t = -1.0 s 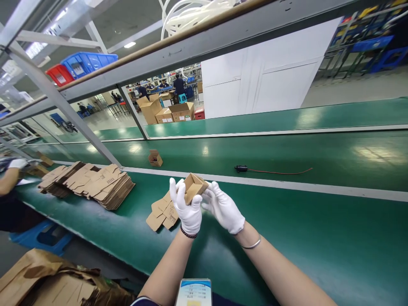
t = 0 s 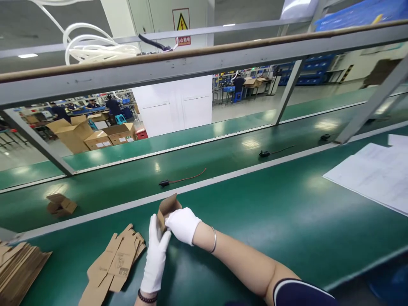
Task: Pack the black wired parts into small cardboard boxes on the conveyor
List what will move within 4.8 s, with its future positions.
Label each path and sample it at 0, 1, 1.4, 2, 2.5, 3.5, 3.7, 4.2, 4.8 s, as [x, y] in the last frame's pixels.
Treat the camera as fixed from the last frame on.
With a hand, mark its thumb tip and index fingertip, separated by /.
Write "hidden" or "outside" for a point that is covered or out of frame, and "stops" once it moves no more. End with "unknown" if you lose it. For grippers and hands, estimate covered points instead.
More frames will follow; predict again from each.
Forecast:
small cardboard box: [168, 212] [166, 221] [166, 221] [166, 221] [166, 221] [166, 221] [166, 221] [165, 228] [160, 222]
black wired part: [264, 154] [247, 158] [236, 159] [176, 216] [173, 234] [145, 247] [133, 252] [148, 241] [149, 240]
right hand: [170, 228]/[168, 227] [245, 153]/[245, 151] [234, 161]/[236, 160] [206, 216]/[204, 216] [191, 215]/[188, 216] [174, 228]/[166, 226] [168, 229]/[159, 226] [163, 218]/[163, 222] [167, 230]/[164, 229]

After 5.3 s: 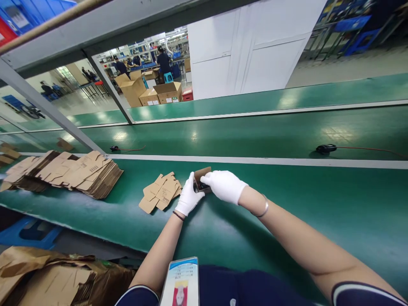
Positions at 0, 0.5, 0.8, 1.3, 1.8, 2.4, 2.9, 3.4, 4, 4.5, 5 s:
small cardboard box: [202, 180] [216, 147] [218, 140] [205, 140] stops
black wired part: [203, 186] [216, 150] [217, 144] [205, 143] [205, 143] [205, 143] [205, 143] [205, 143] hidden hidden hidden
small cardboard box: hidden [168, 190] [166, 187] [167, 188] [168, 183] [170, 183] [175, 184] [165, 194] [167, 189] [202, 190] [208, 199]
small cardboard box: hidden hidden hidden [177, 191] [176, 188] [179, 188] [181, 185] [183, 193] [175, 201] stops
left hand: [204, 191]/[195, 171] [170, 180]/[160, 172] [160, 173]/[153, 167] [157, 172]/[161, 170] [155, 175]/[155, 170] [157, 178]/[158, 172] [175, 182]/[172, 178] [156, 179]/[160, 179] [150, 173]/[155, 172] [187, 173]/[190, 175] [189, 170]/[194, 180]
right hand: [210, 187]/[206, 185] [219, 155]/[217, 154] [216, 154]/[214, 152] [177, 178]/[177, 169] [177, 175]/[182, 178] [176, 176]/[181, 178] [179, 177]/[185, 182] [180, 178]/[183, 181] [184, 175]/[186, 157] [209, 173]/[216, 166] [216, 171]/[222, 164]

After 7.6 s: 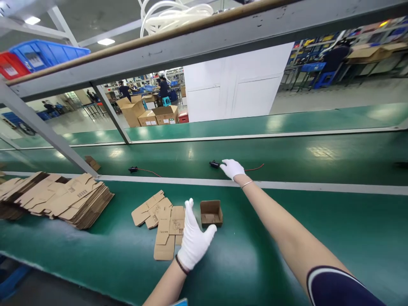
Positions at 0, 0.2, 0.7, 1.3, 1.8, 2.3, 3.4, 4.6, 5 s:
small cardboard box: [211, 213] [211, 213] [211, 213] [211, 213] [211, 213] [211, 213] [207, 209] [206, 208] [203, 166]
black wired part: [215, 164] [210, 165] [203, 194] [222, 236] [196, 212] [205, 220] [204, 218] hidden hidden
left hand: [209, 227]/[187, 200] [207, 230]/[190, 205] [210, 192]/[205, 180] [224, 248]/[212, 194] [199, 212]/[197, 199] [215, 217]/[205, 200] unknown
right hand: [220, 162]/[223, 163] [210, 166]/[215, 163] [214, 199]/[210, 185] [220, 205]/[217, 208] [225, 232]/[224, 233] [211, 216]/[206, 211] [211, 218]/[209, 216] [212, 224]/[208, 220] [205, 171]/[203, 170]

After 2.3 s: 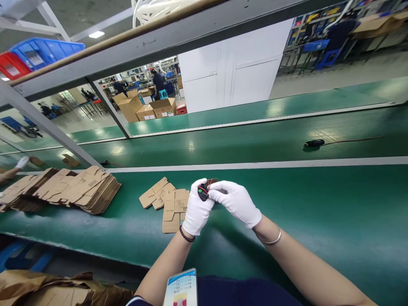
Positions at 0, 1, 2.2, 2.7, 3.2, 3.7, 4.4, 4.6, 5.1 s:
small cardboard box: [212, 183] [207, 186] [205, 183] [201, 150] [145, 143] stops
black wired part: [204, 191] [204, 193] hidden hidden [188, 152] [188, 152] [188, 152] [188, 152] hidden
small cardboard box: [174, 209] [174, 209] [174, 209] [178, 205] [181, 206] [204, 205] [199, 186] stops
right hand: [209, 190]/[205, 187] [212, 196]/[210, 195] [213, 201]/[209, 199] [204, 156]/[203, 157] [186, 196]/[185, 196] [201, 186]/[206, 183] [201, 183]/[197, 174] [203, 185]/[198, 186] [209, 186]/[203, 188]

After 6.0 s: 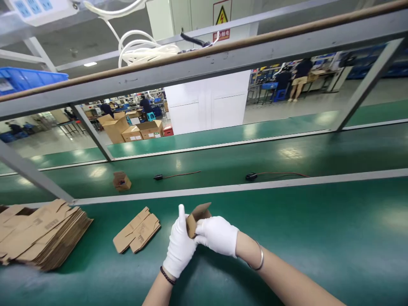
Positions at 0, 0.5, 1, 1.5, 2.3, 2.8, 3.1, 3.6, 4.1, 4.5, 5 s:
small cardboard box: [198, 219] [185, 218] [185, 218] [185, 218] [185, 218] [185, 218] [185, 221] [182, 217] [181, 219] [198, 178] [194, 174]
black wired part: [252, 177] [241, 178] [218, 214] [216, 226] [200, 229] [189, 225] [182, 220] [182, 222] [182, 225] [198, 181] [194, 177]
small cardboard box: [135, 230] [135, 230] [135, 230] [135, 230] [135, 230] [135, 230] [135, 230] [135, 230] [135, 230] [144, 228] [157, 218]
left hand: [194, 231]/[178, 205] [180, 235]/[162, 215] [222, 216]/[209, 199] [231, 235]/[218, 207] [222, 240]/[205, 202] [203, 226]/[175, 205] [193, 230]/[168, 204] [190, 230]/[173, 204] [188, 233]/[169, 205] [152, 212]/[142, 202] [154, 201]/[147, 194]
right hand: [196, 232]/[193, 231] [243, 172]/[241, 176] [216, 217]/[208, 204] [215, 199]/[213, 201] [206, 224]/[209, 225] [196, 215]/[190, 212] [185, 211]/[183, 212] [185, 227]/[183, 226] [192, 226]/[188, 224] [204, 184]/[202, 184] [177, 211]/[176, 195]

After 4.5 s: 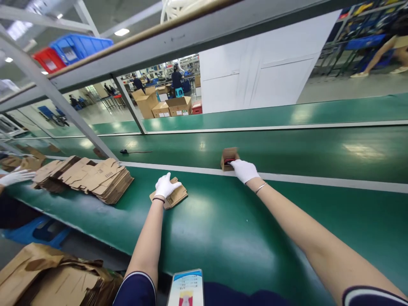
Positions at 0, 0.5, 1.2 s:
small cardboard box: [172, 194] [186, 188] [213, 214]
left hand: [180, 182]/[171, 172] [183, 173]/[177, 166] [191, 185]/[195, 196]
right hand: [234, 166]/[231, 166] [205, 185]/[204, 171] [217, 182]/[213, 181]

